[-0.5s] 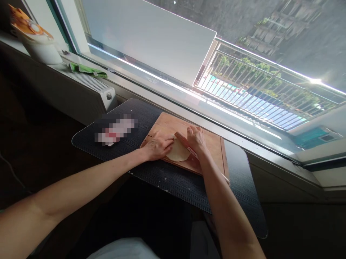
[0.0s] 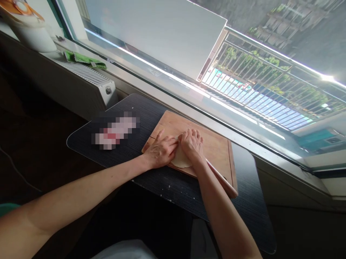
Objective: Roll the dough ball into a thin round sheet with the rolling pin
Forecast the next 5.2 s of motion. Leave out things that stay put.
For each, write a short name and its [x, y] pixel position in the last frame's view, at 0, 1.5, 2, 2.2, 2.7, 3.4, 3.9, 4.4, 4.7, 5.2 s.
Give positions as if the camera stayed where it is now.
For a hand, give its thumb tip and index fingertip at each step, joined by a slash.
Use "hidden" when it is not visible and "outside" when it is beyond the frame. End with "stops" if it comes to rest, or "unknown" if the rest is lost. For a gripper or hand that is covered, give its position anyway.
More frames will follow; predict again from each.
flat round dough sheet: [181, 159] [182, 153] [182, 153] [182, 153] [172, 143] [172, 141] [172, 140] [171, 140] [170, 140] [173, 140]
wooden rolling pin: [209, 166] [226, 164] [226, 164] [226, 164] [226, 164] [215, 167] [209, 159] [208, 161] [208, 163] [210, 153]
left hand: [177, 149]/[182, 146] [172, 147]/[168, 144] [173, 147]/[171, 146] [181, 141]/[174, 142] [177, 127]/[178, 126] [170, 150]/[171, 150] stops
right hand: [187, 130]/[188, 128] [182, 138]/[178, 131] [181, 141]/[178, 136] unknown

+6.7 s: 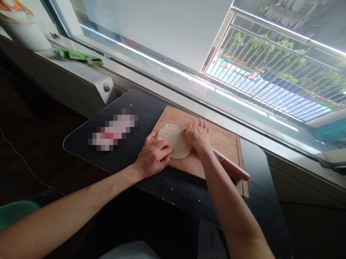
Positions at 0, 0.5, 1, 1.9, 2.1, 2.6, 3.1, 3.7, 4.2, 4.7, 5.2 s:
flat round dough sheet: [174, 140] [172, 138] [175, 142] [178, 135] [176, 136] [180, 136] [178, 131] [179, 131] [179, 133] [191, 129] [183, 149]
wooden rolling pin: [216, 154] [214, 162] [215, 155] [217, 157] [215, 163] [218, 156] [214, 164] [218, 155] [215, 164] [232, 159] [235, 165]
left hand: [170, 153]/[174, 151] [171, 152]/[174, 152] [169, 126]/[168, 124] [171, 134]/[172, 129] [174, 139]/[174, 130] [174, 138]/[175, 130] [176, 137]/[177, 132] [175, 139]/[176, 132] [175, 134]/[175, 132] [190, 122]/[189, 123] [183, 139]/[178, 141]
right hand: [189, 127]/[191, 123] [186, 128]/[188, 123] [186, 129]/[192, 124] [189, 130]/[195, 126] [190, 129]/[194, 125] [193, 128]/[199, 125] [193, 129]/[197, 124] [196, 128]/[200, 126] [195, 131]/[199, 125] [218, 132]/[214, 141] [213, 138]/[212, 145]

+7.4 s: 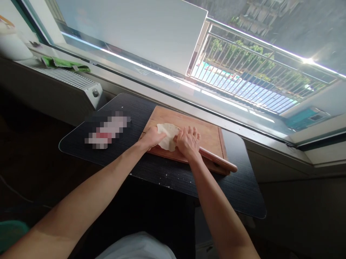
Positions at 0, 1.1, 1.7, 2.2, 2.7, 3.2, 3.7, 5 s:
flat round dough sheet: [168, 137] [169, 136] [170, 134] [169, 130] [171, 130] [171, 127] [171, 127] [174, 126]
wooden rolling pin: [205, 153] [206, 151] [207, 144] [206, 148] [207, 149] [207, 142] [205, 149] [207, 138]
left hand: [166, 135]/[168, 131] [167, 136]/[168, 130] [167, 139]/[169, 132] [168, 132]/[167, 129] [169, 131]/[167, 129] [170, 129]/[169, 126] [169, 129]/[171, 124] [173, 128]/[172, 124]
right hand: [182, 128]/[184, 127] [184, 127]/[185, 125] [184, 124]/[189, 121] [183, 124]/[188, 120] [184, 124]/[188, 119] [186, 122]/[189, 120] [184, 121]/[187, 118] [190, 116]/[192, 116]

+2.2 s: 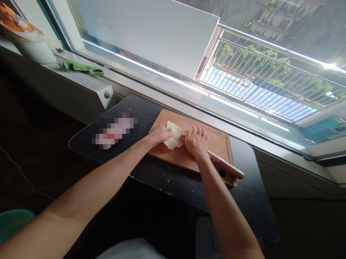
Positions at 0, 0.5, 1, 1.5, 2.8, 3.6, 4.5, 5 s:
flat round dough sheet: [174, 135] [176, 134] [177, 132] [176, 131] [180, 130] [178, 140] stops
wooden rolling pin: [211, 156] [213, 157] [213, 150] [210, 157] [214, 145] [214, 160] stops
right hand: [189, 130]/[194, 125] [189, 129]/[194, 124] [192, 127]/[195, 125] [190, 127]/[194, 124] [197, 121]/[199, 122] [201, 142]/[199, 147] [190, 132]/[194, 128] [189, 131]/[196, 128]

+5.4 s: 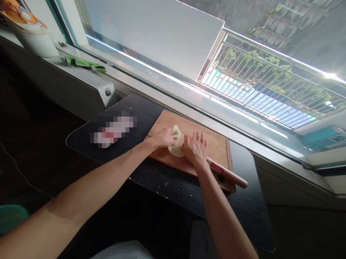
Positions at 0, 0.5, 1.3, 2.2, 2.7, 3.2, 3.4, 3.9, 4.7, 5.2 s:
flat round dough sheet: [177, 141] [181, 135] [180, 136] [178, 136] [179, 135] [179, 134] [178, 135] [178, 132] [178, 143] [178, 142]
wooden rolling pin: [214, 165] [216, 160] [215, 163] [214, 165] [216, 158] [215, 155] [213, 165] [215, 152] [216, 157] [214, 169]
left hand: [174, 142]/[178, 137] [178, 136]/[181, 132] [182, 125]/[179, 126] [177, 139]/[179, 133] unknown
right hand: [189, 132]/[197, 129] [192, 132]/[199, 128] [193, 132]/[199, 129] [193, 134]/[198, 129] [196, 130]/[199, 127] [198, 129]/[201, 127] [194, 131]/[198, 127] [198, 126]/[201, 124] [213, 142]/[207, 149] [189, 139]/[192, 136]

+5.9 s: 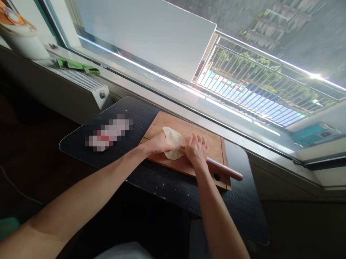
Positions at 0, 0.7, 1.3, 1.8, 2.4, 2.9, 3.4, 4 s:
flat round dough sheet: [174, 142] [178, 140] [175, 137] [175, 136] [173, 137] [171, 137] [172, 136] [171, 133]
wooden rolling pin: [211, 163] [211, 163] [210, 161] [212, 158] [211, 155] [210, 155] [212, 145] [210, 147]
left hand: [174, 146]/[176, 139] [174, 141]/[175, 134] [171, 137]/[174, 132] [174, 137]/[174, 135] [174, 142]/[171, 142] [171, 145]/[171, 143] [173, 143]/[171, 143] [171, 138]/[169, 135]
right hand: [192, 133]/[194, 130] [194, 133]/[195, 129] [194, 134]/[194, 132] [189, 131]/[189, 131] [187, 133]/[188, 130] [185, 131]/[185, 127] [185, 127]/[188, 123] [185, 128]/[186, 123]

